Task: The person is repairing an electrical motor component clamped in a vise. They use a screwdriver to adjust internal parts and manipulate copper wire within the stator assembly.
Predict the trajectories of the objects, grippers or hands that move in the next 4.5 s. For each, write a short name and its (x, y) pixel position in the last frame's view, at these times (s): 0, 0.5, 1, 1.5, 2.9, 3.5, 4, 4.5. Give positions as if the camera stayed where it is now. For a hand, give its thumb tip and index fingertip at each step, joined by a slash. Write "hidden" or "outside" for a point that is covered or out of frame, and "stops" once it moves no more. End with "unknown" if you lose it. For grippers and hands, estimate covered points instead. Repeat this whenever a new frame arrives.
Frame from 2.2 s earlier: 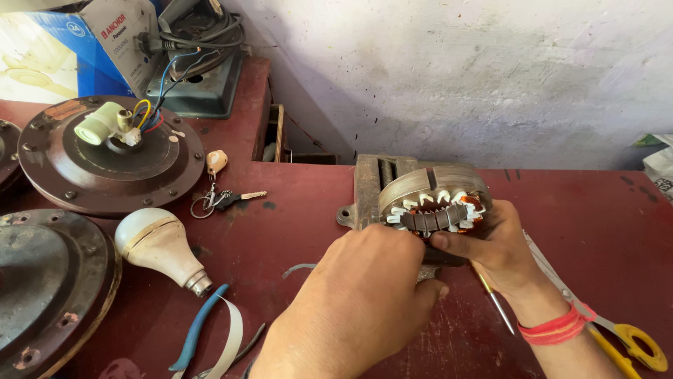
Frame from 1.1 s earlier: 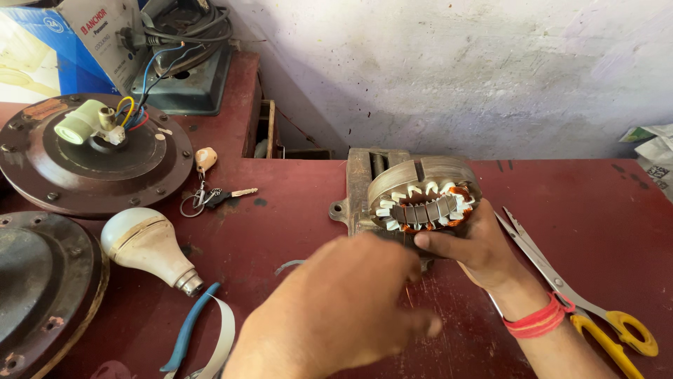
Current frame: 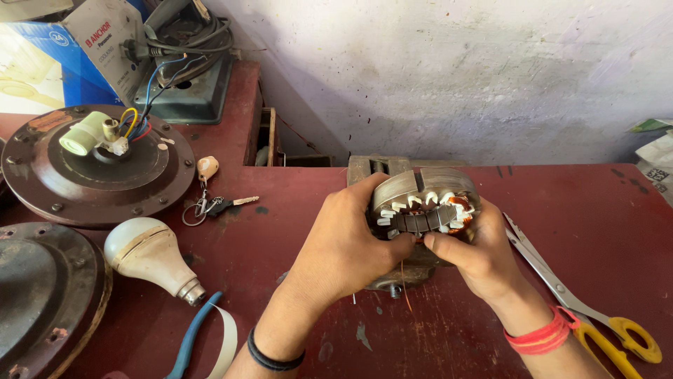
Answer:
thin copper wire strand: (408, 300) (408, 300) (408, 300) (408, 300) (431, 309) (426, 316) (417, 306) (423, 307)
left hand: (406, 237)/(405, 196) (408, 239)/(407, 195) (409, 246)/(407, 190) (396, 241)/(406, 196) (394, 241)/(404, 202) (420, 247)/(415, 199) (407, 247)/(412, 198) (409, 245)/(412, 198)
right hand: (431, 239)/(425, 200) (477, 225)/(482, 182) (430, 255)/(430, 237) (409, 278)/(434, 249) (409, 291)/(419, 303) (406, 306)/(428, 321) (431, 262)/(430, 242) (429, 261)/(430, 243)

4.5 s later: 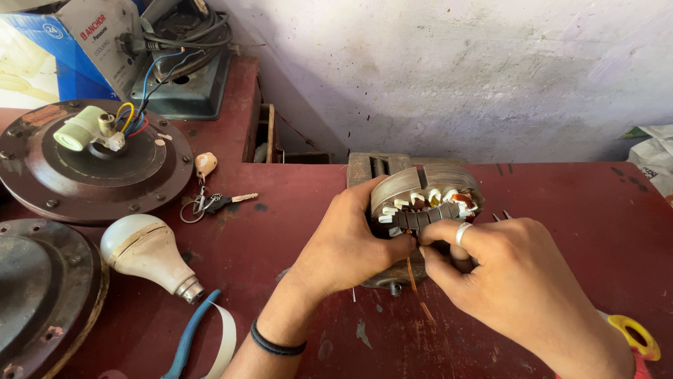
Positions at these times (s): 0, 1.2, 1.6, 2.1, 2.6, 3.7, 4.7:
right hand: (429, 259)/(431, 241) (471, 243)/(480, 203) (434, 241)/(436, 183) (437, 239)/(438, 188) (437, 236)/(436, 181) (436, 240)/(431, 179) (431, 236)/(427, 188)

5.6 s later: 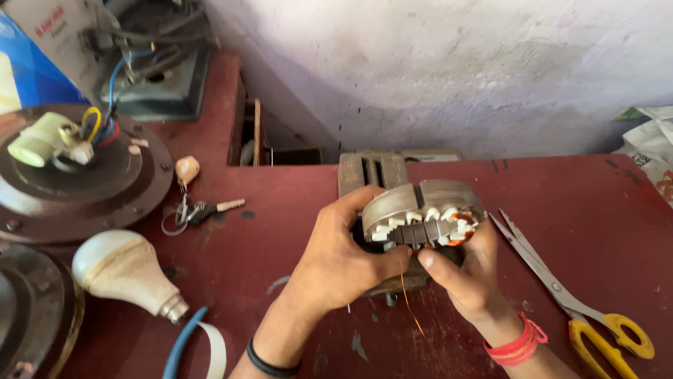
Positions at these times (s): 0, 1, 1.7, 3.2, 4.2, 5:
yellow-handled screwdriver: (473, 286) (473, 286) (469, 278) (624, 306) (603, 264) outside
left hand: (403, 258)/(400, 215) (410, 267)/(404, 223) (408, 277)/(404, 235) (416, 274)/(406, 222) (420, 279)/(406, 227) (423, 280)/(408, 222)
right hand: (425, 256)/(425, 212) (430, 263)/(433, 224) (475, 283)/(481, 255) (500, 292)/(562, 295) (500, 270)/(529, 266) (551, 376)/outside

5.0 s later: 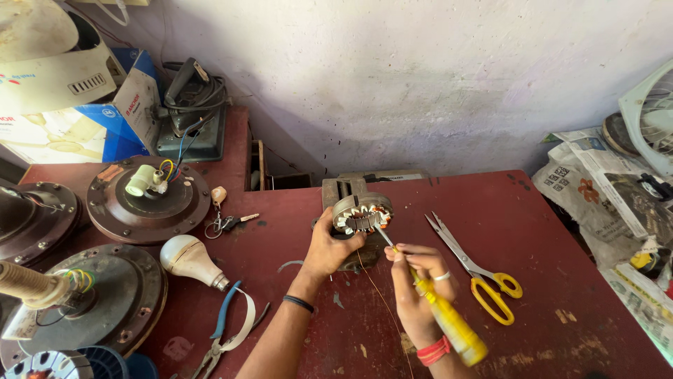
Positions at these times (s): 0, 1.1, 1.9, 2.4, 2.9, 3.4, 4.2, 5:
yellow-handled screwdriver: (425, 288) (395, 292) (396, 284) (413, 297) (412, 282) (385, 292) (377, 291) (414, 283)
right hand: (398, 257)/(404, 257) (377, 260)/(384, 266) (380, 251)/(389, 263) (393, 270)/(399, 272) (392, 255)/(397, 257) (371, 259)/(371, 253) (365, 255)/(365, 247) (390, 253)/(386, 253)

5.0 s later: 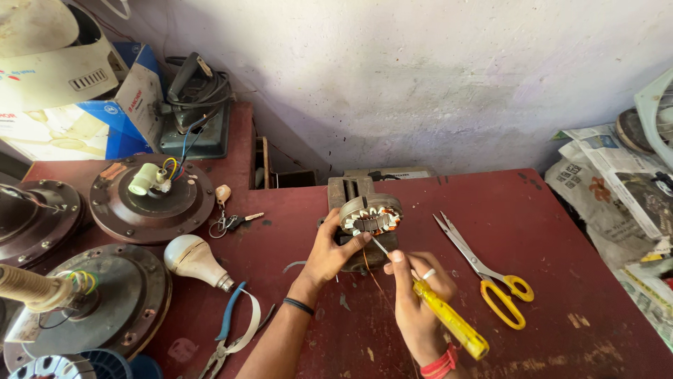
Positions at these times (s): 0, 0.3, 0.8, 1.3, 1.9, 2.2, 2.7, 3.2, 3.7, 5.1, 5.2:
yellow-handled screwdriver: (422, 288) (429, 268) (412, 213) (401, 222) (422, 282) (417, 255) (420, 241) (426, 250) (492, 266) (433, 326) (433, 326)
left hand: (370, 237)/(366, 219) (371, 236)/(366, 219) (371, 240)/(365, 222) (371, 238)/(364, 222) (371, 237)/(365, 220) (370, 239)/(365, 221) (371, 239)/(365, 221) (370, 237)/(365, 221) (371, 236)/(363, 219) (329, 245)/(329, 242) (329, 242)/(328, 241)
right hand: (397, 256)/(393, 256) (400, 238)/(395, 245) (388, 200)/(399, 223) (375, 209)/(388, 224) (394, 245)/(399, 258) (390, 228)/(395, 243) (396, 218)/(403, 242) (400, 225)/(399, 243) (464, 234)/(455, 244) (407, 361)/(408, 345) (405, 359)/(406, 345)

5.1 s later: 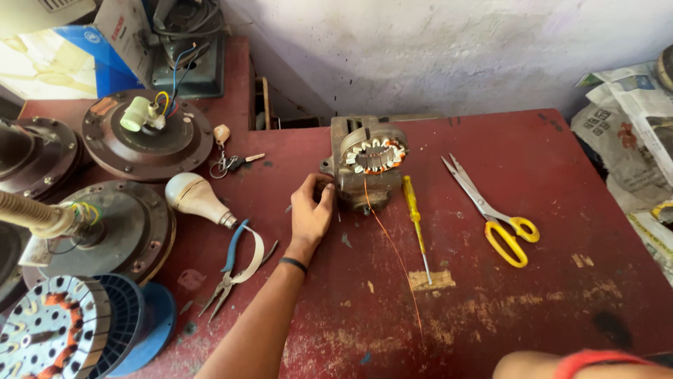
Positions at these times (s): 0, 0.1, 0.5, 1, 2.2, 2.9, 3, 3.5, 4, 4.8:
thin copper wire strand: (397, 253) (397, 253) (397, 253) (397, 253) (397, 253) (392, 249) (395, 256) (395, 257) (365, 226) (347, 239)
left hand: (330, 185)/(329, 183) (329, 182)/(329, 181) (331, 183)/(330, 182) (331, 183)/(330, 182) (345, 206)/(335, 213) (411, 313)/(425, 315) (415, 324)/(422, 325) (416, 332)/(412, 329) (350, 234)/(357, 244) (357, 179)/(362, 201)
right hand: (403, 274)/(404, 261) (401, 273)/(402, 261) (398, 269)/(400, 261) (400, 252)/(402, 248) (406, 193)/(408, 193) (376, 219)/(379, 202) (375, 216)/(377, 200) (367, 210)/(364, 194) (374, 201)/(371, 191) (377, 181)/(387, 170)

